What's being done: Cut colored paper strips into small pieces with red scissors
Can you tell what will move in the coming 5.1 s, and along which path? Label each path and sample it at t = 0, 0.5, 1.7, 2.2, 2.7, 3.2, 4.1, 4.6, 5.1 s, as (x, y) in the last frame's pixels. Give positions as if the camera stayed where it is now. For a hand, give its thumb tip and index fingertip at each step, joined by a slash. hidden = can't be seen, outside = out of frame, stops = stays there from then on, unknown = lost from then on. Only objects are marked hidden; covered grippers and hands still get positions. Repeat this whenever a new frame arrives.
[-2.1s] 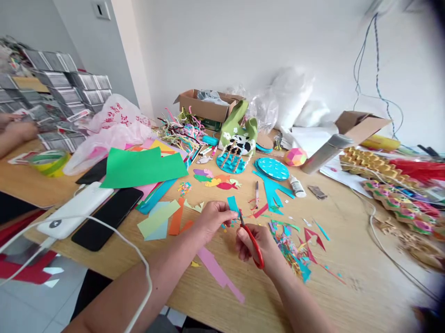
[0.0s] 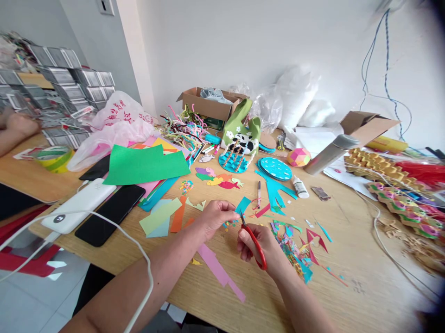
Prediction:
small teal paper strip: (243, 205) (243, 206) (247, 211) (250, 215) (250, 215) (250, 219) (248, 223) (248, 222) (245, 219)

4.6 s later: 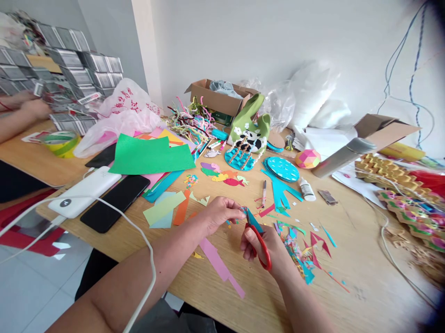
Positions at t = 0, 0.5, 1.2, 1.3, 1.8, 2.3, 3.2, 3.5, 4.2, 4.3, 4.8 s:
small teal paper strip: (253, 220) (250, 218) (249, 217) (248, 216) (240, 210) (241, 216) (244, 218) stops
left hand: (247, 217)/(245, 216) (246, 215)/(243, 213) (245, 214)/(243, 213) (245, 213)/(242, 211) (238, 202)/(235, 204) (241, 210)/(239, 210) (242, 214)/(242, 212) stops
right hand: (239, 232)/(242, 240) (240, 232)/(244, 244) stops

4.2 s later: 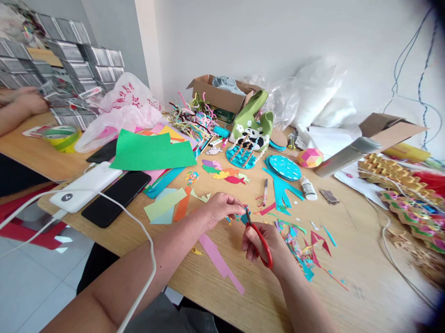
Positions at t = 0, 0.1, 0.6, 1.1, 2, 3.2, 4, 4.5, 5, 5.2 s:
red-handled scissors: (258, 235) (258, 235) (257, 235) (257, 235) (257, 235) (257, 235) (267, 229) (274, 229) (289, 227) (290, 227)
small teal paper strip: (245, 217) (245, 217) (244, 217) (243, 217) (242, 215) (239, 215) (237, 211) (243, 216) (257, 210) (257, 210)
left hand: (247, 213)/(245, 212) (247, 213)/(245, 212) (247, 213)/(246, 212) (247, 213)/(245, 212) (246, 213)/(245, 211) (245, 212)/(244, 212) (243, 205)/(240, 208) (246, 212)/(244, 214) (228, 214)/(230, 216) (228, 208)/(232, 208)
right hand: (241, 229)/(245, 243) (241, 230)/(246, 243) (241, 231)/(245, 243) (239, 232)/(247, 243) (239, 232)/(247, 243) (240, 230)/(247, 243) (244, 222)/(252, 229) (253, 216)/(258, 220) (270, 213)/(272, 218) (271, 212)/(272, 218)

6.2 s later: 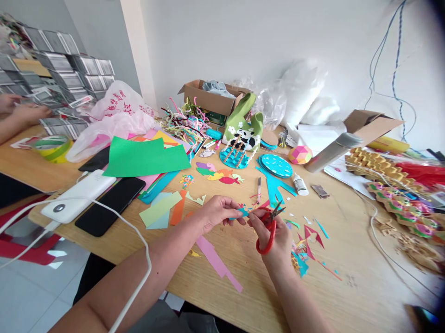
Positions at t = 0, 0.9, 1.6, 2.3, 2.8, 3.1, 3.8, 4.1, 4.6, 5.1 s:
red-handled scissors: (270, 225) (276, 222) (271, 223) (298, 231) (298, 227) (295, 212) (254, 201) (250, 208) (243, 216) (243, 215)
small teal paper strip: (243, 213) (238, 212) (241, 218) (241, 209) (241, 207) (238, 203) (228, 193) (224, 189) stops
left hand: (247, 214)/(244, 215) (248, 216)/(243, 217) (248, 222)/(244, 222) (242, 211)/(243, 211) (240, 209)/(238, 206) (242, 206)/(238, 203) (236, 197)/(234, 195) (231, 193)/(227, 194) stops
right hand: (250, 214)/(253, 217) (255, 211)/(260, 217) (253, 213)/(257, 217) (292, 229)/(296, 233) (298, 225)/(301, 230) (275, 205)/(279, 209) (234, 199)/(240, 199) (233, 203)/(236, 209) (227, 210)/(230, 220) (228, 210)/(231, 221)

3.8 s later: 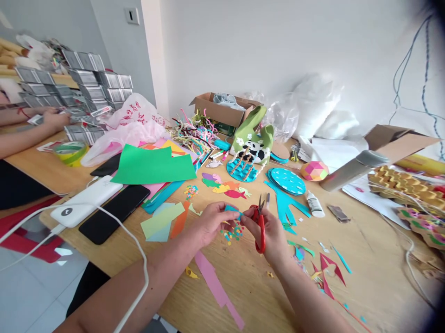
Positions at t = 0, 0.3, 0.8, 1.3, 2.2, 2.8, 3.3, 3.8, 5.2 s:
red-handled scissors: (261, 222) (256, 229) (248, 237) (248, 236) (248, 237) (249, 236) (249, 237) (253, 242) (253, 248)
left hand: (241, 215)/(238, 213) (236, 210)/(232, 211) (235, 210)/(229, 210) (237, 212)/(230, 212) (238, 213)/(234, 213) (239, 215)/(236, 217) (238, 215)/(234, 217) (244, 219)/(241, 223) (245, 223)/(240, 225)
right hand: (238, 217)/(246, 217) (237, 222)/(240, 228) (230, 229)/(233, 240) (231, 229)/(235, 241) (232, 230)/(235, 244) (232, 230)/(238, 244) (231, 232)/(238, 245) (235, 232)/(240, 246) (237, 239)/(240, 253)

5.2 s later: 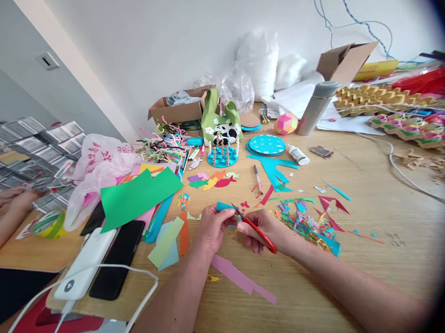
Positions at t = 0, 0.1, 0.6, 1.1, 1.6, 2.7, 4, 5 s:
small teal paper strip: (225, 207) (224, 206) (225, 206) (226, 204) (226, 205) (228, 202) (231, 203) (235, 203)

